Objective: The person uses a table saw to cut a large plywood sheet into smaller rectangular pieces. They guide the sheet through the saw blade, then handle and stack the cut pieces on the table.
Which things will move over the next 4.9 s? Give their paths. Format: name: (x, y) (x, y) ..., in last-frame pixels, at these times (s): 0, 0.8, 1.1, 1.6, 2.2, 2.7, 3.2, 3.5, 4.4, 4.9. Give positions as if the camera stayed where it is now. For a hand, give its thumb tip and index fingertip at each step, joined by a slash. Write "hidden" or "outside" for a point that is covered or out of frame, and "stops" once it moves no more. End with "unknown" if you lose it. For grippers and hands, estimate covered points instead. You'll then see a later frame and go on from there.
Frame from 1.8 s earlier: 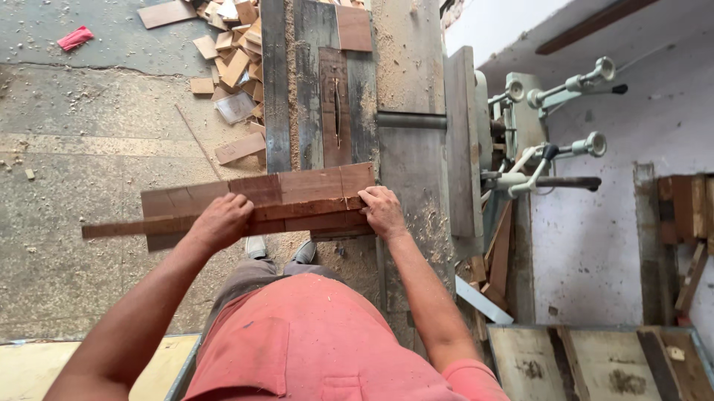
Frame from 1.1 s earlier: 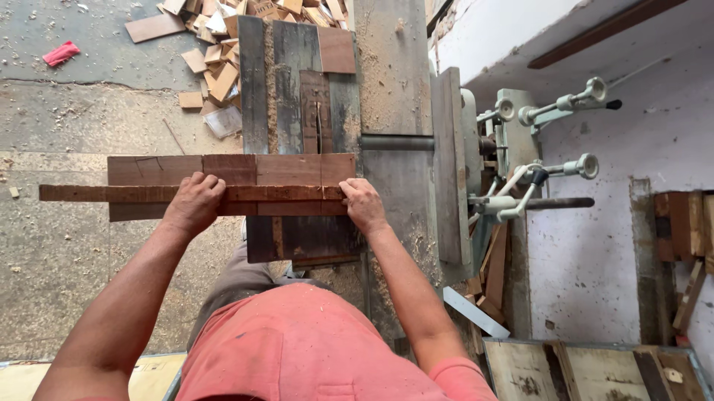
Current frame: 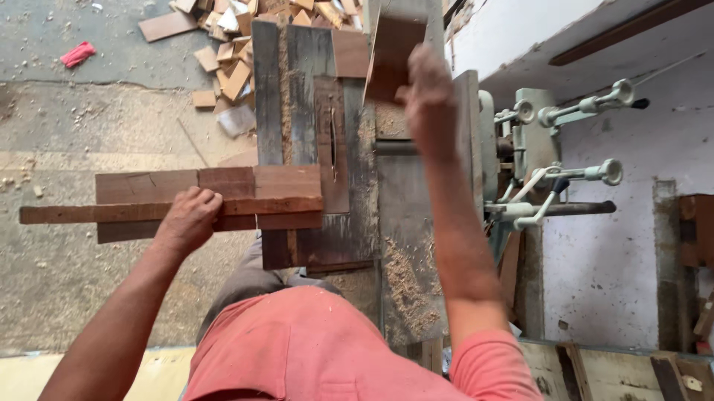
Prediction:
brown plywood panel with wooden batten: (195, 207) (251, 225) (258, 213) (255, 186) (255, 168) (255, 156) (245, 138) (224, 133) (282, 214) (284, 211)
small plywood offcut with batten stub: (396, 56) hidden hidden (126, 10) stops
small plywood offcut with batten stub: hidden hidden hidden hidden hidden hidden (351, 133) (366, 64) (134, 89) (134, 89)
left hand: (210, 213)/(218, 202) (260, 231)/(266, 220) (266, 217)/(272, 206) (264, 192)/(270, 183) (260, 173)/(269, 163) (263, 160)/(269, 155) (262, 142)/(268, 138) (246, 138)/(253, 131) (287, 228)/(287, 206) (274, 217)/(277, 208)
right hand: (419, 83)/(416, 61) (350, 234)/(351, 218) (354, 219)/(354, 202) (353, 197)/(354, 180) (357, 179)/(354, 163) (356, 169)/(353, 153) (356, 148)/(354, 132) (379, 75)/(373, 63) (358, 230)/(358, 210) (359, 222)/(359, 203)

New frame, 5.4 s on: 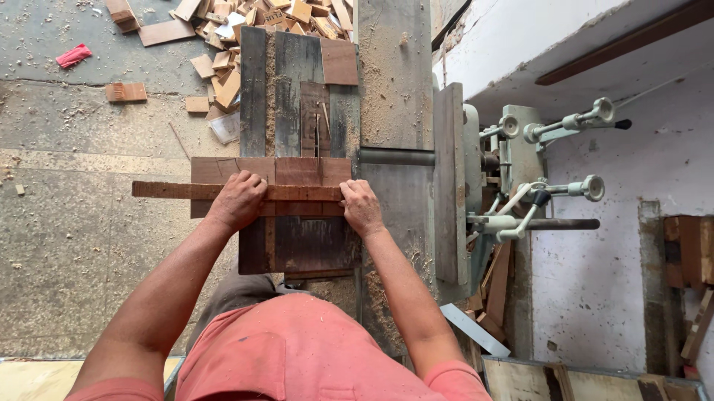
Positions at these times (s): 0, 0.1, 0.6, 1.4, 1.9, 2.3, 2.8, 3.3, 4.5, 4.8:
brown plywood panel with wooden batten: (266, 189) (265, 182) (266, 159) (226, 174) (281, 226) (284, 217) (285, 192) (286, 167) (256, 183) (299, 236)
left hand: (259, 195)/(258, 191) (259, 186)/(259, 183) (256, 164)/(260, 158) (241, 185)/(244, 178) (278, 233)/(283, 214) (257, 225)/(257, 208) (258, 200)/(257, 187) (258, 174)/(258, 165) (244, 194)/(246, 179) (287, 249)/(294, 233)
right hand: (342, 201)/(342, 184) (343, 193)/(342, 177) (342, 171)/(341, 155) (371, 72)/(376, 59) (329, 245)/(335, 227) (336, 233)/(338, 214) (340, 207)/(342, 187) (342, 181)/(342, 165) (364, 76)/(367, 64) (329, 251)/(336, 226)

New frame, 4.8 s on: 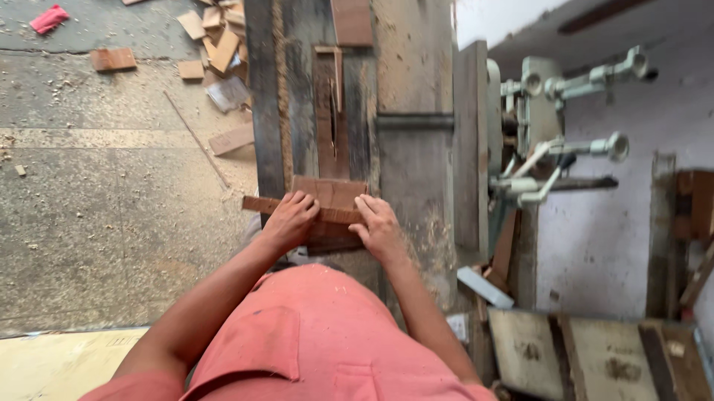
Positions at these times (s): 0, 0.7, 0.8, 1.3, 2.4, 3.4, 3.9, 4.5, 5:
brown plywood panel with wooden batten: (321, 207) (328, 196) (328, 188) (324, 156) (320, 96) (272, 123) (349, 218) (349, 204) (348, 176)
small plywood offcut with batten stub: hidden hidden hidden hidden (351, 92) outside hidden hidden hidden
left hand: (310, 220)/(316, 204) (299, 205)/(298, 190) (298, 197)/(296, 183) (292, 169)/(290, 155) (290, 109)/(288, 96) (246, 118)/(258, 137) (311, 223)/(311, 205) (306, 212)/(304, 201) (304, 179)/(304, 171)
right hand: (353, 222)/(359, 196) (364, 207)/(364, 189) (363, 199)/(363, 180) (358, 166)/(358, 148) (357, 105)/(355, 88) (339, 85)/(331, 30) (371, 214)/(379, 184) (369, 218)/(378, 209) (359, 212)/(365, 182)

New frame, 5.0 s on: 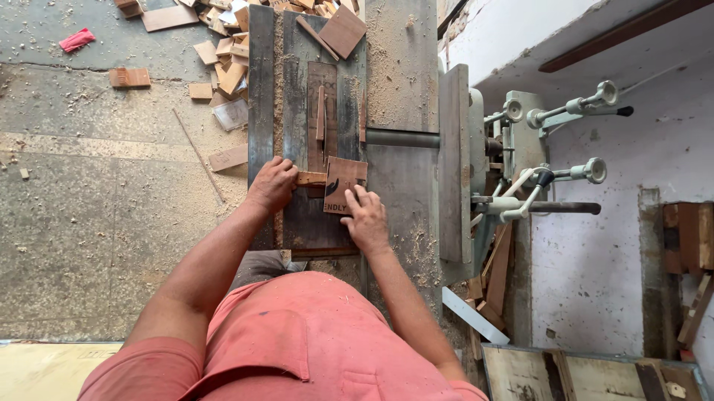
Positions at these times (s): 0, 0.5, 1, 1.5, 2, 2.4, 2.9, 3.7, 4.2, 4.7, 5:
brown plywood panel with wooden batten: (336, 183) (337, 172) (338, 156) (298, 136) (231, 122) outside hidden hidden hidden hidden hidden
plywood piece printed NDLY: hidden hidden hidden (347, 138) (349, 85) hidden hidden hidden hidden hidden hidden
left hand: (293, 184)/(294, 176) (296, 172)/(295, 162) (297, 160)/(296, 151) (286, 137)/(284, 136) (221, 130)/(215, 127) (271, 9)/outside (216, 203)/(213, 186) outside outside outside outside
right hand: (345, 218)/(351, 189) (349, 206)/(351, 174) (353, 189)/(351, 158) (353, 168)/(352, 138) (362, 105)/(354, 85) outside (331, 87)/(335, 63) (146, 312)/(113, 298) (208, 379)/(185, 364) outside/(176, 387) outside

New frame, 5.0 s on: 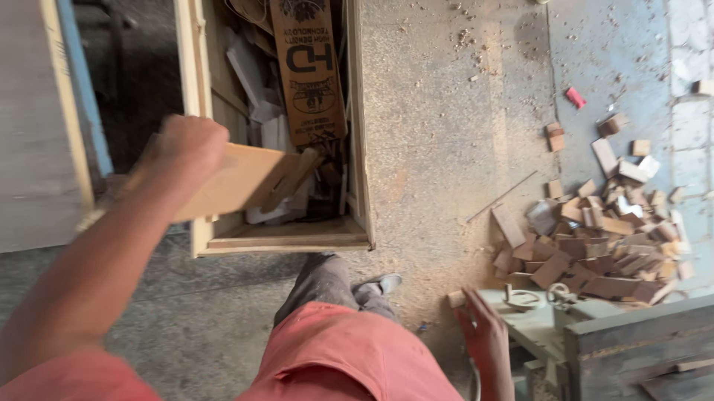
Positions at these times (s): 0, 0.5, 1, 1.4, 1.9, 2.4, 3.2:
orange Galaxy Plus plywood board: (223, 182) (194, 221) (420, 207) (536, 226) (549, 265) (600, 305) (567, 307)
left hand: (207, 150)/(203, 152) (124, 173)/(100, 142) (346, 162)/(370, 144) (484, 189)/(496, 195) (490, 156)/(506, 157) (576, 212)/(579, 220) (550, 226)/(565, 239)
right hand: (458, 308)/(466, 286) (445, 223)/(476, 197) (468, 318)/(470, 309) (497, 356)/(493, 345) outside outside outside

